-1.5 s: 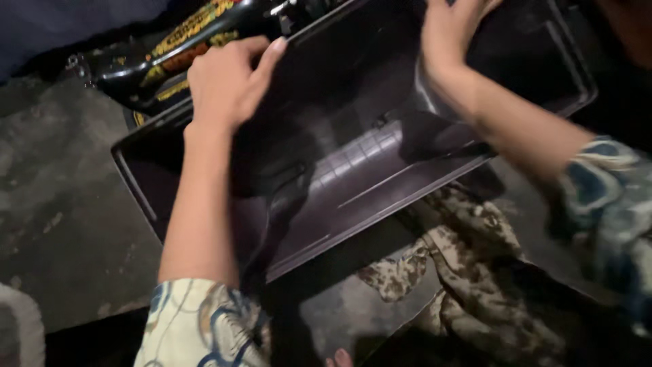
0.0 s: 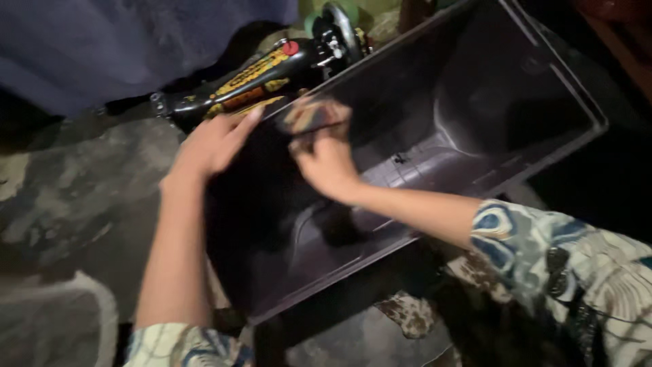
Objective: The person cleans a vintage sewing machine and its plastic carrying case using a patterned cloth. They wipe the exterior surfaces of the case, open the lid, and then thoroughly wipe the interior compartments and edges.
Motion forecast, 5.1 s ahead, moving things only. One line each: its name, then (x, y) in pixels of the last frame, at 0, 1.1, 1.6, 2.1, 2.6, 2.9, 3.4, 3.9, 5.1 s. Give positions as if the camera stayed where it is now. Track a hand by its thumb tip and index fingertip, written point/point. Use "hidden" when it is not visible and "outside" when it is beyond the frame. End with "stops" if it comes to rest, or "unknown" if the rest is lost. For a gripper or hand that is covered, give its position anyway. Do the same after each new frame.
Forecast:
dark plastic sewing machine case lid: (392, 158) (403, 145) (426, 154) (425, 152) (422, 156) (423, 158) (412, 148) (406, 153) (414, 162)
striped wiping cloth: (314, 115) (439, 44) (222, 174) (359, 145) (368, 102) (319, 131) (335, 151) (457, 36) (390, 156)
left hand: (252, 112)/(250, 126) (200, 136)/(221, 138) (202, 144)/(222, 151) (215, 146)/(225, 147) (214, 138)/(218, 151) (209, 140)/(215, 154) (206, 137)/(211, 151) (208, 141)/(213, 157) (209, 143)/(216, 162)
right hand: (299, 148)/(315, 109) (403, 73)/(404, 52) (234, 190)/(233, 155) (361, 157)/(358, 146) (333, 107)/(374, 102) (303, 167)/(306, 136) (325, 173)/(324, 148) (424, 37)/(432, 30) (371, 131)/(376, 137)

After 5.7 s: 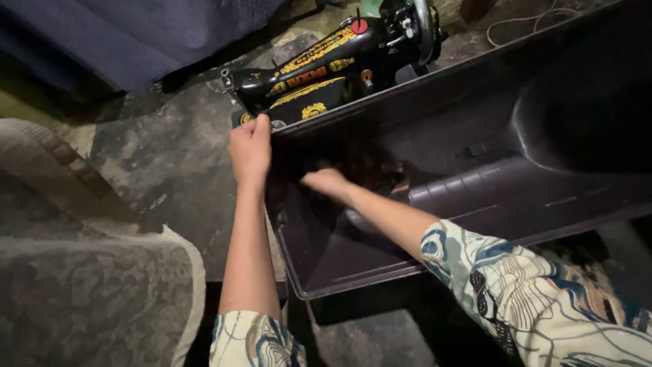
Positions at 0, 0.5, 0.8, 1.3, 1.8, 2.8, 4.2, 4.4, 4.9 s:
dark plastic sewing machine case lid: (474, 153) (469, 153) (473, 149) (451, 152) (475, 161) (480, 164) (436, 154) (432, 159) (446, 142)
striped wiping cloth: (362, 175) (387, 168) (465, 158) (519, 94) (484, 145) (302, 190) (445, 85) (515, 66) (382, 63)
left hand: (262, 115)/(266, 131) (264, 111)/(267, 126) (259, 110)/(260, 125) (253, 115)/(254, 138) (259, 113)/(260, 140) (259, 111)/(261, 137) (252, 112)/(254, 134) (252, 114)/(253, 138) (255, 118)/(254, 133)
right hand: (308, 174)/(316, 174) (366, 178)/(361, 166) (472, 129)/(480, 110) (511, 83)/(568, 41) (444, 170)/(473, 130) (288, 223)/(279, 186) (514, 19)/(521, 18) outside (313, 115)/(321, 73)

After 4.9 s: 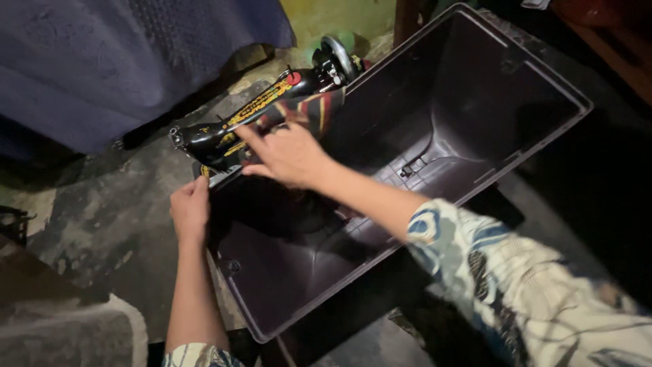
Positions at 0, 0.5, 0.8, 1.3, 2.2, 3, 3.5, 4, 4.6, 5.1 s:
dark plastic sewing machine case lid: (387, 173) (372, 189) (370, 196) (379, 217) (373, 203) (361, 206) (361, 198) (377, 193) (383, 192) (387, 189)
striped wiping cloth: (304, 117) (402, 101) (439, 94) (440, 96) (489, 100) (443, 119) (407, 199) (408, 169) (317, 289) (364, 188)
left hand: (202, 178)/(204, 191) (198, 181)/(203, 196) (207, 186)/(210, 198) (280, 201)/(269, 201) (316, 169)/(334, 144) (311, 168)/(327, 145) (315, 168)/(331, 146) (319, 168)/(333, 144) (322, 172)/(334, 151) (326, 168)/(336, 149)
right hand: (248, 172)/(250, 133) (405, 68)/(420, 45) (447, 59)/(458, 31) (409, 143)/(412, 118) (521, 78)/(529, 89) (483, 140)/(468, 125) (428, 176)/(414, 169) (399, 155)/(416, 131) (313, 267)/(301, 266) (352, 184)/(359, 161)

